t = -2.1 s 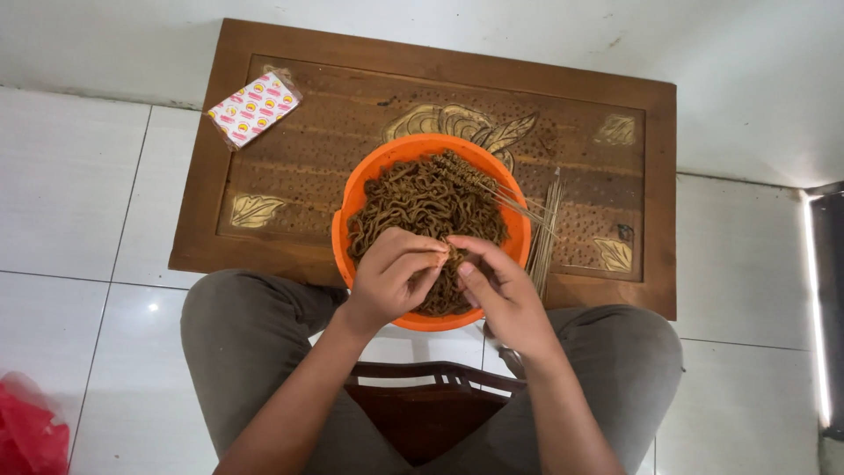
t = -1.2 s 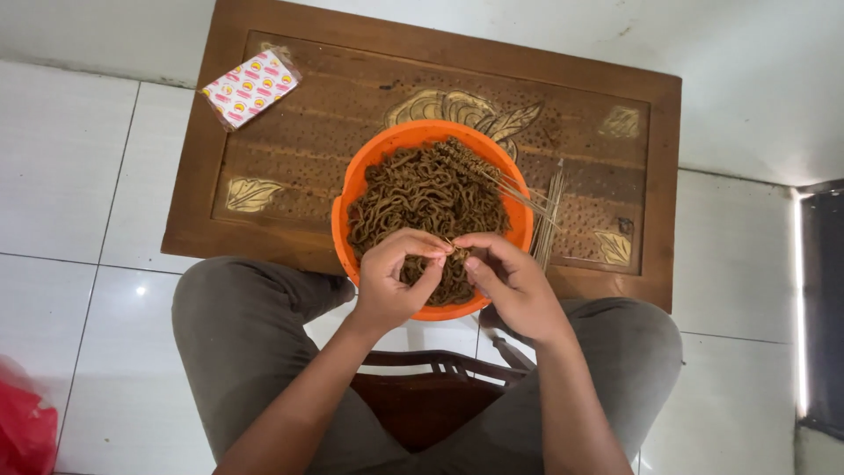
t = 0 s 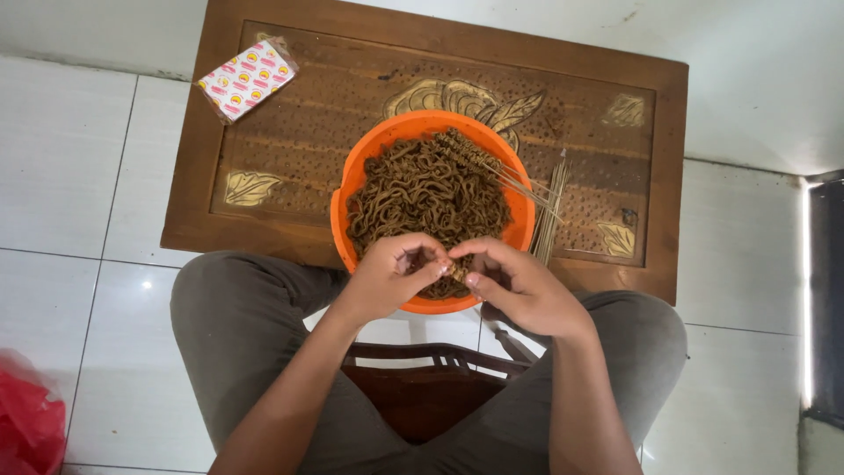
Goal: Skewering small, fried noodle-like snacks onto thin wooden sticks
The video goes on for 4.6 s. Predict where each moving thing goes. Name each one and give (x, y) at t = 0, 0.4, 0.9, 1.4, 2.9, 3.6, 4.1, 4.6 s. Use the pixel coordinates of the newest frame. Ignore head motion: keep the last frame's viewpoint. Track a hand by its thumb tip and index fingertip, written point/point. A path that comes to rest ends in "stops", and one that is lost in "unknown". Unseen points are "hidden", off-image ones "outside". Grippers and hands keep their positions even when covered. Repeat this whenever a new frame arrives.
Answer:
thin wooden skewer with brown noodle-like snack: (456, 272) (460, 266) (462, 265) (459, 260) (453, 244) (460, 256) stops
left hand: (447, 266)/(452, 265) (440, 259)/(445, 249) (440, 253)/(447, 254) (442, 250)/(442, 250) (439, 248)/(444, 247) stops
right hand: (474, 280)/(453, 256) (473, 265)/(450, 253) (477, 268)/(459, 257) (475, 266)/(455, 254) (469, 250)/(453, 231) (473, 258)/(457, 243) (473, 266)/(454, 245) (473, 258)/(451, 243)

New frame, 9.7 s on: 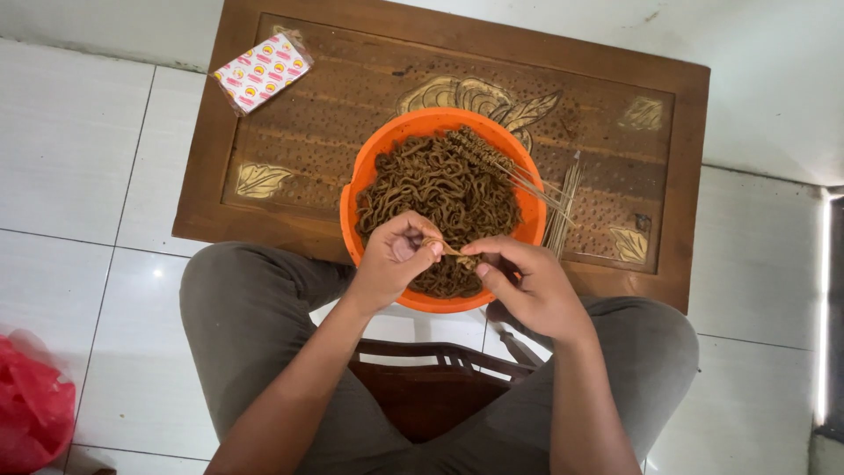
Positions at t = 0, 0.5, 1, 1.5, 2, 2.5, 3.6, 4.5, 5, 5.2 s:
thin wooden skewer with brown noodle-like snack: (467, 261) (463, 262) (457, 261) (464, 251) (460, 250) (462, 248) (458, 237) (460, 257) (459, 268) (458, 267)
left hand: (440, 246)/(437, 239) (443, 250)/(440, 241) (448, 261)/(447, 249) (449, 246)/(450, 237) (443, 245)/(446, 244) (451, 247)/(454, 248) (446, 234)/(444, 239) (442, 248)/(447, 240) (446, 254)/(451, 246) (453, 259)/(456, 256)
right hand: (482, 264)/(463, 249) (477, 266)/(460, 252) (474, 271)/(450, 245) (481, 254)/(463, 239) (475, 252)/(459, 235) (473, 253)/(457, 229) (473, 243)/(459, 224) (477, 258)/(459, 246) (476, 274)/(458, 260) (478, 277)/(459, 251)

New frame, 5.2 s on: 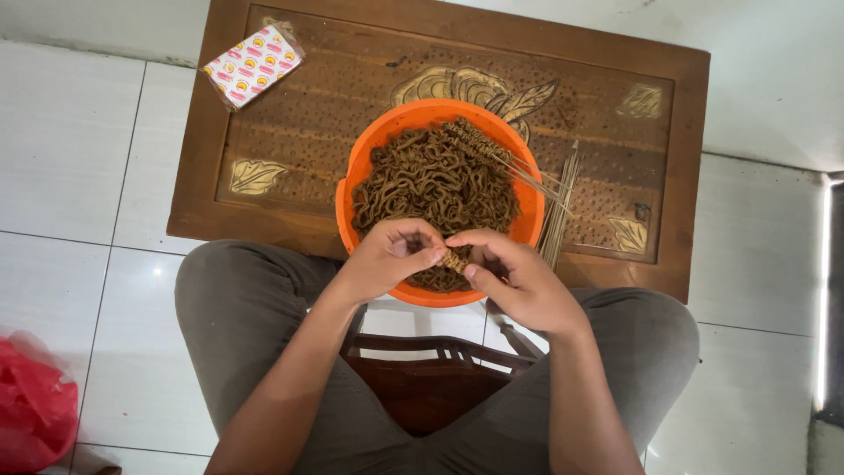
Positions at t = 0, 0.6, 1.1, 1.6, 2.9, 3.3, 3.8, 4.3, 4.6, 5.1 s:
thin wooden skewer with brown noodle-like snack: (454, 261) (471, 218) (480, 220) (469, 215) (468, 218) (464, 224) stops
left hand: (448, 253)/(451, 250) (457, 207)/(463, 196) (465, 212)/(471, 206) (463, 198)/(457, 189) (458, 226)/(459, 226) (460, 228)/(458, 237) (461, 239)/(462, 250) (467, 237)/(464, 244) (464, 235)/(460, 244) (450, 217)/(453, 215)
right hand: (474, 271)/(454, 245) (484, 231)/(471, 212) (491, 232)/(476, 213) (485, 245)/(475, 200) (472, 231)/(462, 201) (479, 232)/(467, 213) (477, 235)/(460, 215) (481, 233)/(470, 217) stops

